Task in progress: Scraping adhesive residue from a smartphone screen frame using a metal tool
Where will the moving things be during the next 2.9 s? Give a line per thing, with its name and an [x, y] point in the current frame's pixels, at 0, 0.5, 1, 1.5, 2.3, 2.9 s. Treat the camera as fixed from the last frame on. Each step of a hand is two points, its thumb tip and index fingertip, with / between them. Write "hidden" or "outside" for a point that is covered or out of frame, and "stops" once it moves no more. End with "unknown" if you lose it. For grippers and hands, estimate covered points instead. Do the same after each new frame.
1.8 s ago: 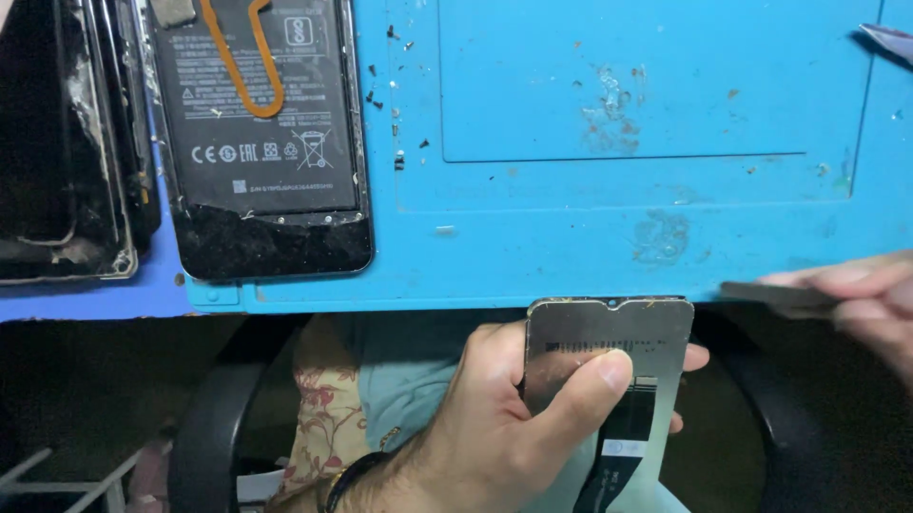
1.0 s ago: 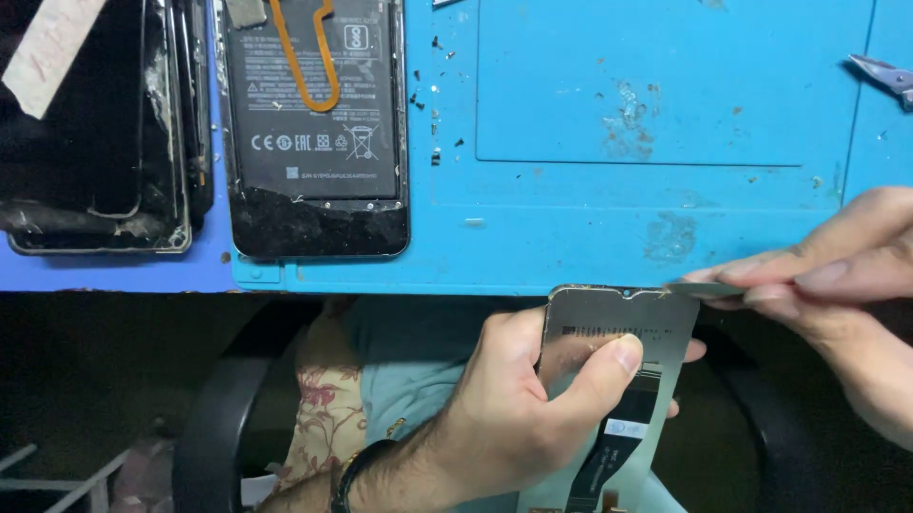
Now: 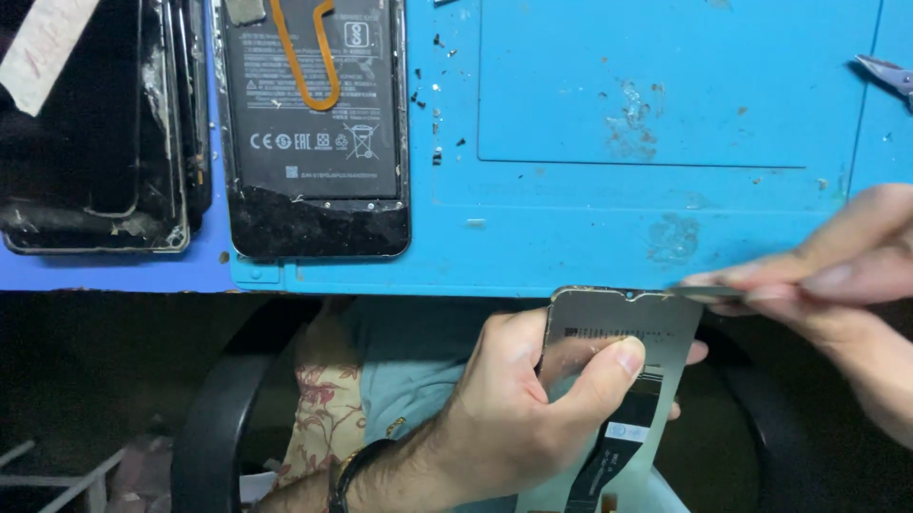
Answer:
thin metal scraping tool: [785, 296] [771, 303] [762, 305] [773, 312] [777, 316] [772, 308]
left hand: [640, 352]/[671, 330] [639, 354]/[673, 337] [637, 346]/[653, 344] [638, 349]/[662, 346] stops
right hand: [760, 281]/[736, 283] [787, 303]/[769, 285] [742, 300]/[746, 320] [762, 308]/[746, 323] [746, 309]/[728, 301] [753, 313]/[711, 314]

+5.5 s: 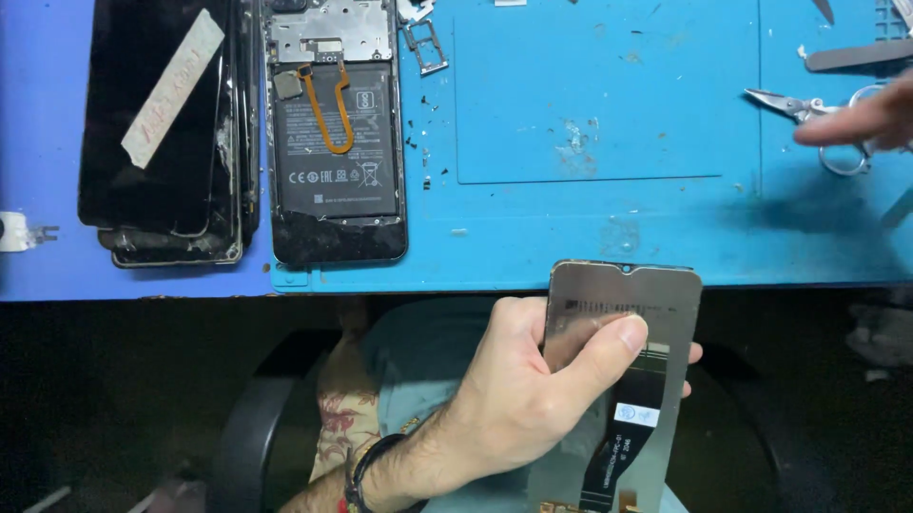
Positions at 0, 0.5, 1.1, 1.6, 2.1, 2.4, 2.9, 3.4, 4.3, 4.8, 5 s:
smartphone screen panel with silver back and flex cable: [616, 392] [627, 352] [623, 357] [609, 349] [606, 351] [607, 357] stops
thin metal scraping tool: hidden [821, 191] [780, 266] [767, 295] [757, 309] [722, 291] [709, 276] [731, 284] [741, 285] [724, 282] [730, 280]
left hand: [639, 327]/[676, 309] [643, 316]/[683, 308] [629, 333]/[671, 312] [618, 291]/[586, 332] [615, 298]/[574, 336] [620, 301]/[584, 340] [621, 298]/[573, 337] stops
right hand: [878, 179]/[780, 147] [795, 186]/[787, 173] [760, 267]/[751, 239] [777, 313]/[773, 288] [758, 296]/[723, 312] [703, 290]/[690, 278] [697, 278]/[689, 271] [748, 284]/[691, 281] [660, 289]/[625, 293] [686, 272]/[690, 282] [710, 290]/[721, 257]

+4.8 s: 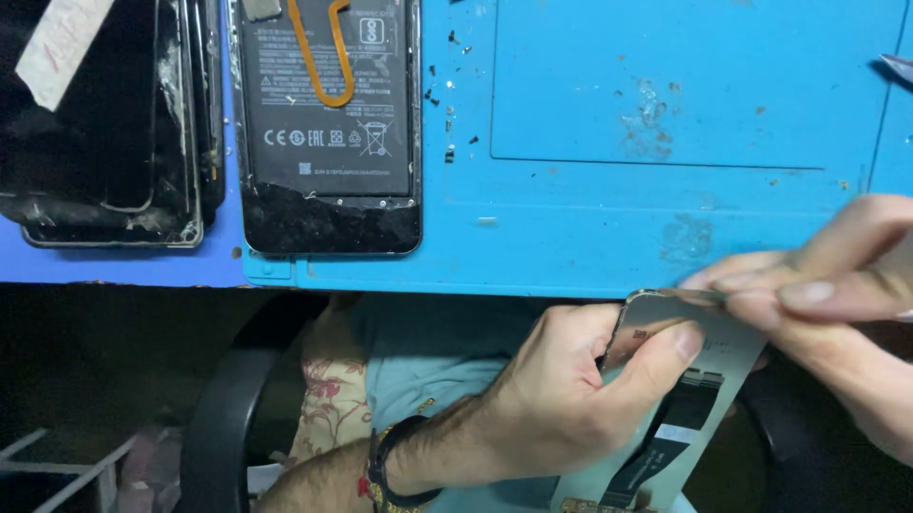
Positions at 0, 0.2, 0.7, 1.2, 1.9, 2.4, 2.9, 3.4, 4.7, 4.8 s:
smartphone screen panel with silver back and flex cable: [662, 408] [660, 408] [660, 411] [663, 408] [653, 411] [650, 426] [668, 459] [703, 458] [698, 466] [708, 480]
thin metal scraping tool: [799, 306] [815, 310] [815, 308] [818, 300] [841, 245] [803, 278] [869, 290] [909, 270] hidden hidden
left hand: [689, 334]/[615, 369] [687, 331]/[618, 369] [690, 336]/[619, 372] [690, 332]/[621, 371] [683, 336]/[617, 363] [715, 379]/[652, 413] [770, 400]/[658, 416] [808, 395]/[689, 419] [816, 440]/[692, 444] [839, 461]/[730, 456]
right hand: [749, 288]/[755, 301] [783, 316]/[810, 282] [768, 306]/[814, 287] [765, 297]/[754, 283] [810, 276]/[765, 250] [697, 324]/[673, 281] [790, 272]/[784, 299] [824, 260]/[815, 299] [860, 327]/[819, 288] [812, 369]/[780, 307]

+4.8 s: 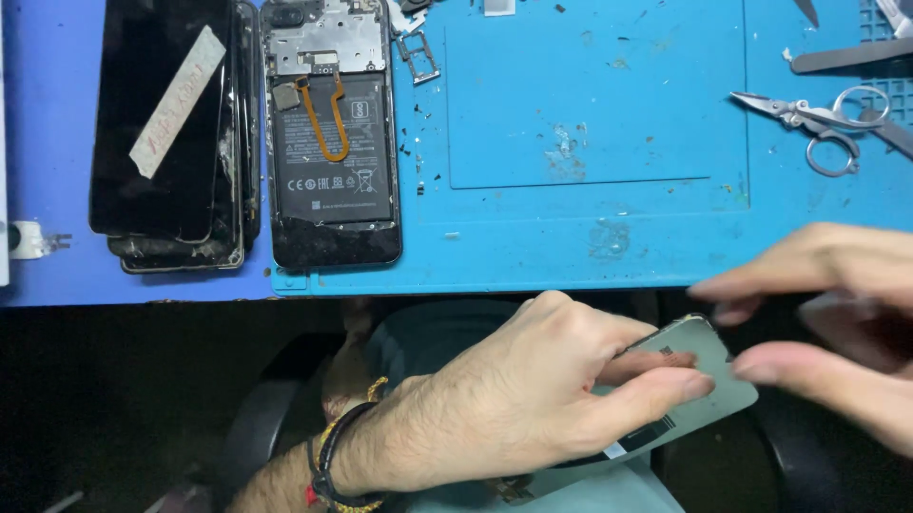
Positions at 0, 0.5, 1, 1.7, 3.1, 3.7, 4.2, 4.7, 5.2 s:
smartphone screen panel with silver back and flex cable: [616, 416] [649, 151] [565, 226] [590, 227] [600, 217] [590, 223] [549, 213] [540, 159] [524, 155]
thin metal scraping tool: hidden outside outside outside [904, 225] outside outside outside outside
left hand: [697, 384]/[638, 400] [577, 456]/[636, 237] [712, 238]/[684, 178] [742, 264]/[734, 249] [737, 249]/[720, 231] [717, 260]/[696, 240] [688, 213]/[629, 144] [697, 153]/[636, 87] [666, 141]/[624, 87]
right hand: [738, 346]/[709, 298] [888, 170]/[878, 188] [799, 222]/[776, 223] [829, 218]/[797, 215] [798, 220]/[862, 156] outside/[856, 189] [897, 193]/[809, 236] outside [807, 123]/[865, 192]

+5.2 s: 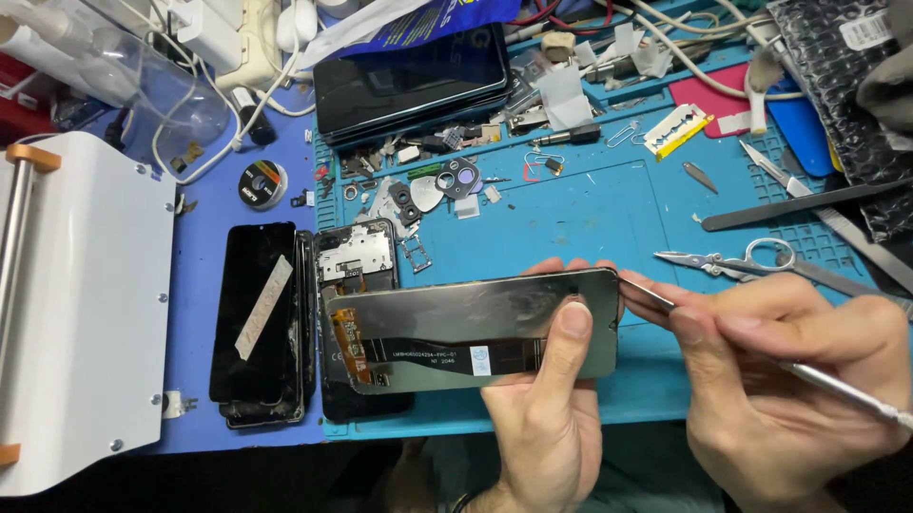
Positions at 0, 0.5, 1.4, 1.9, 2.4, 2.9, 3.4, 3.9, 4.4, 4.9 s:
smartphone screen panel with silver back and flex cable: [478, 331] [474, 345] [494, 357] [505, 358] [489, 327] [488, 309] [496, 311] [498, 315] [496, 320] [495, 328]
thin metal scraping tool: [778, 361] [748, 381] [750, 363] [758, 360] [774, 352] [805, 398] [800, 400] [791, 394] stops
left hand: [575, 316]/[552, 267] [583, 326]/[568, 280] [576, 325]/[572, 282] [611, 336]/[604, 296] [597, 320]/[592, 273] [594, 320]/[580, 288] [610, 330]/[599, 307] [605, 330]/[591, 310] [603, 330]/[598, 320] [595, 331]/[581, 311]
right hand: [683, 293]/[735, 349] [674, 291]/[676, 332] [761, 368]/[720, 357] [710, 337]/[713, 328] [742, 319]/[727, 336] [747, 337]/[721, 376] [752, 384]/[703, 334] [750, 350]/[722, 343] [745, 339]/[715, 341] [732, 331]/[694, 335]

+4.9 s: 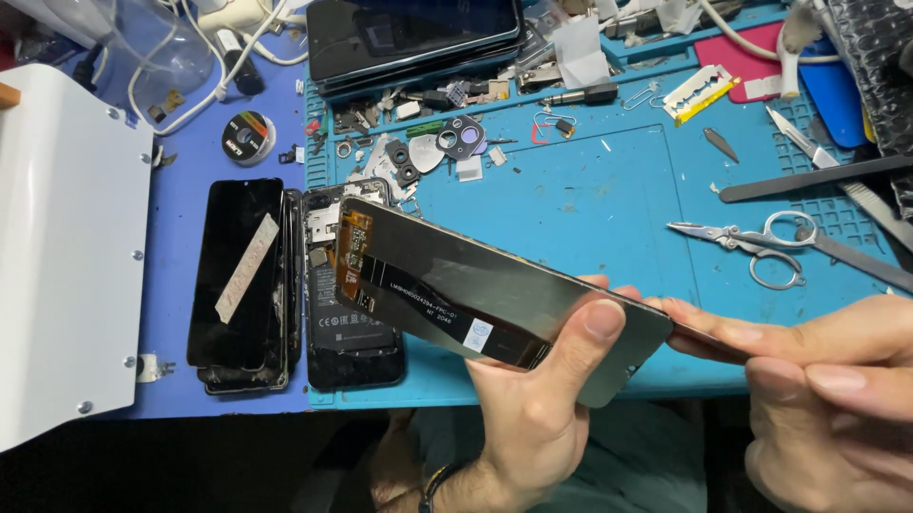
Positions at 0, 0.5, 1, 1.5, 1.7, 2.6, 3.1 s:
smartphone screen panel with silver back and flex cable: [496, 302] [500, 306] [492, 295] [571, 285] [579, 272] [538, 305] [574, 402]
thin metal scraping tool: [802, 379] [805, 398] [810, 368] [815, 337] [794, 352] [841, 343] [762, 351]
left hand: [605, 308]/[589, 287] [604, 311]/[590, 290] [605, 309]/[598, 295] [712, 366]/[706, 342] [709, 360]/[700, 336] [598, 386]/[535, 288] [633, 452]/[644, 434]
right hand: [750, 312]/[705, 317] [727, 339]/[697, 346] [852, 315]/[808, 323] [724, 354]/[728, 368] [724, 344]/[723, 360] [716, 341]/[705, 329] [682, 368]/[681, 366]

